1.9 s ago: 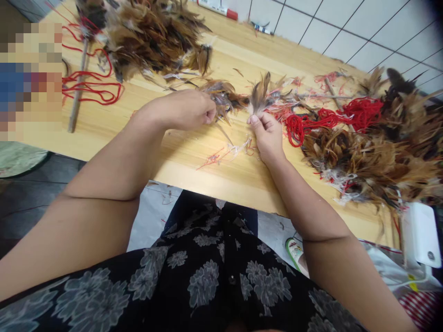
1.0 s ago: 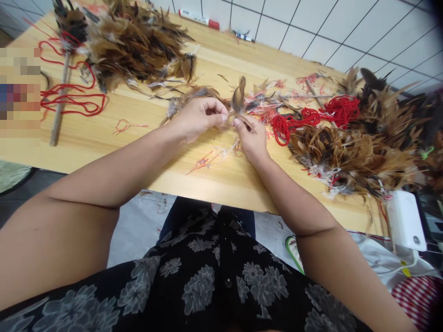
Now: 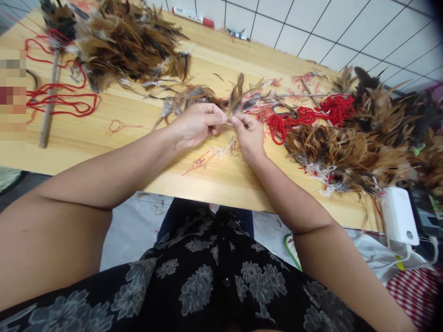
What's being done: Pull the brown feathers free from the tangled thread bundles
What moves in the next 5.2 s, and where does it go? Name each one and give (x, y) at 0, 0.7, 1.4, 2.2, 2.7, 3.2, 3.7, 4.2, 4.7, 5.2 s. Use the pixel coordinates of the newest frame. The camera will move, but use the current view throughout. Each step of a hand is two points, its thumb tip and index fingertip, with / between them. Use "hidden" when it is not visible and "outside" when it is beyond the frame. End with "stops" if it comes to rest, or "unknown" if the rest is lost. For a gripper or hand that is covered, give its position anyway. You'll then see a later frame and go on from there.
small bunch of brown feathers: (235, 98) (230, 98) (218, 99) (223, 104) (225, 102) (230, 103) (224, 107) (237, 97) (244, 97) (241, 98)
left hand: (234, 119)/(219, 119) (229, 129)/(222, 119) (233, 119)/(218, 114) (234, 125)/(223, 118) (230, 123)/(223, 117) (229, 99)/(212, 91) (228, 107)/(223, 109) (223, 79)/(204, 86) (190, 114)/(187, 111) (195, 113)/(197, 109)
right hand: (222, 108)/(227, 124) (214, 116)/(226, 128) (213, 118)/(218, 125) (211, 126)/(216, 134) (217, 124)/(217, 128) (219, 117)/(225, 135) (215, 121)/(222, 136) (225, 105)/(234, 128) (232, 105)/(237, 126) (226, 108)/(233, 129)

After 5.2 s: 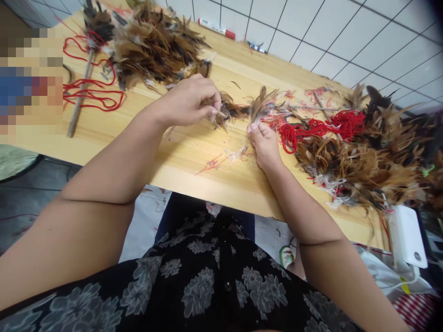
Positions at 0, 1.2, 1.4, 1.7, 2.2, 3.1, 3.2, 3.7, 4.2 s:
small bunch of brown feathers: (258, 107) (251, 108) (257, 106) (259, 106) (258, 106) (241, 112) (238, 113) (244, 112) (251, 109)
brown feather with gray down: (220, 119) (225, 122) (220, 121) (220, 123) (222, 128) (233, 131) hidden hidden hidden
left hand: (211, 116)/(214, 114) (228, 116)/(226, 116) (225, 113)/(222, 114) (225, 118)/(222, 115) (218, 132)/(216, 132) (225, 130)/(222, 132) (226, 131)/(222, 131) (235, 126)/(231, 127) (248, 139)/(237, 129)
right hand: (243, 115)/(246, 135) (237, 121)/(238, 136) (241, 114)/(245, 133) (241, 110)/(246, 132) (239, 111)/(246, 133) (225, 122)/(240, 141) (223, 124)/(238, 141) (223, 125)/(238, 139) (230, 118)/(241, 135)

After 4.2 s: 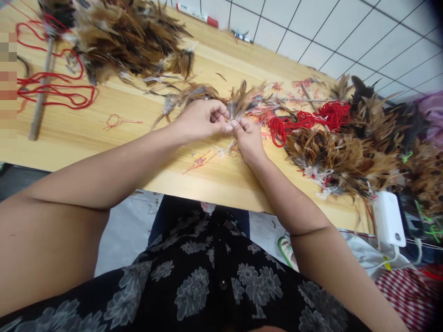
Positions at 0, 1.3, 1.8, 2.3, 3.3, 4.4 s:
small bunch of brown feathers: (238, 102) (230, 104) (240, 101) (241, 99) (247, 98) (233, 104)
brown feather with gray down: hidden hidden (206, 115) (205, 117) (218, 131) (224, 123)
left hand: (236, 133)/(225, 123) (239, 127)/(224, 123) (179, 97)/(184, 104) (200, 107)/(206, 114) (202, 134)/(202, 133) (240, 126)/(219, 119)
right hand: (217, 112)/(230, 130) (211, 124)/(220, 133) (225, 112)/(232, 131) (224, 108)/(230, 126) (229, 109)/(230, 127) (212, 115)/(225, 131)

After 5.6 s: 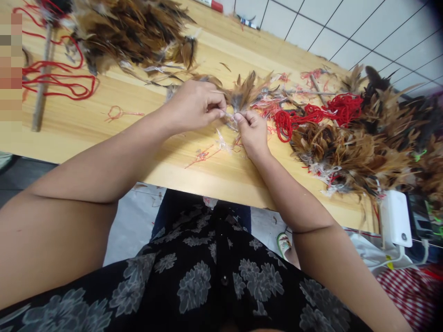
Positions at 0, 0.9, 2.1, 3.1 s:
small bunch of brown feathers: (244, 95) (254, 92) (239, 99) (247, 92)
left hand: (224, 116)/(218, 116) (221, 116)/(219, 111) (228, 118)/(220, 116) (247, 120)/(230, 112)
right hand: (225, 110)/(231, 125) (238, 100)/(234, 115) (221, 113)/(230, 126) (224, 106)/(235, 124)

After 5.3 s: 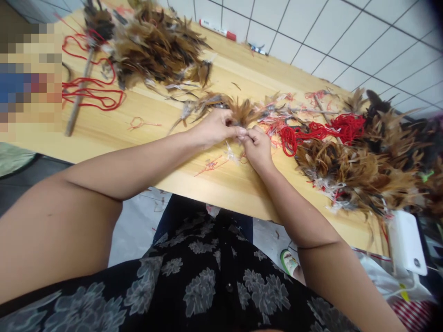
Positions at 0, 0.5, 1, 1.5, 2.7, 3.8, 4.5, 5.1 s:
small bunch of brown feathers: (242, 113) (243, 113) (256, 106) (234, 100) (237, 105) (240, 108) (250, 108) (258, 107)
left hand: (246, 136)/(239, 126) (250, 136)/(241, 124) (250, 130)/(240, 123) (251, 116)/(236, 118) (250, 116)/(235, 123) (249, 129)/(238, 126) (185, 96)/(178, 94) (184, 93)/(180, 93)
right hand: (232, 133)/(237, 142) (233, 131)/(237, 144) (235, 120)/(238, 136) (230, 124)/(232, 135) (231, 126)/(235, 136) (223, 127)/(232, 136) (239, 118)/(246, 138) (240, 118)/(249, 133)

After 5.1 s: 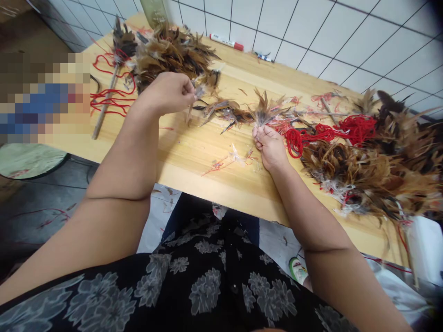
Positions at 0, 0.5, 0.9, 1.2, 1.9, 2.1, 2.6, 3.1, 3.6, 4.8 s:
small bunch of brown feathers: (263, 111) (257, 111) (253, 113) (260, 111) (267, 110) (267, 109) (266, 110) (266, 110) (265, 110) (252, 112)
brown feather with gray down: (201, 90) (239, 106) hidden hidden hidden hidden hidden hidden hidden hidden
left hand: (194, 100)/(191, 99) (248, 128)/(235, 121) (249, 133)/(238, 126) (247, 128)/(243, 123) (234, 142)/(234, 141) (220, 110)/(222, 113) (209, 115)/(205, 111) (211, 120)/(206, 117) (217, 108)/(208, 106) (257, 126)/(242, 123)
right hand: (245, 122)/(255, 135) (242, 119)/(246, 135) (235, 122)/(243, 138) (245, 116)/(248, 135) (254, 111)/(257, 132) (254, 112)/(258, 133) (252, 119)/(260, 136) (250, 115)/(257, 135) (250, 115)/(255, 135) (236, 124)/(238, 135)

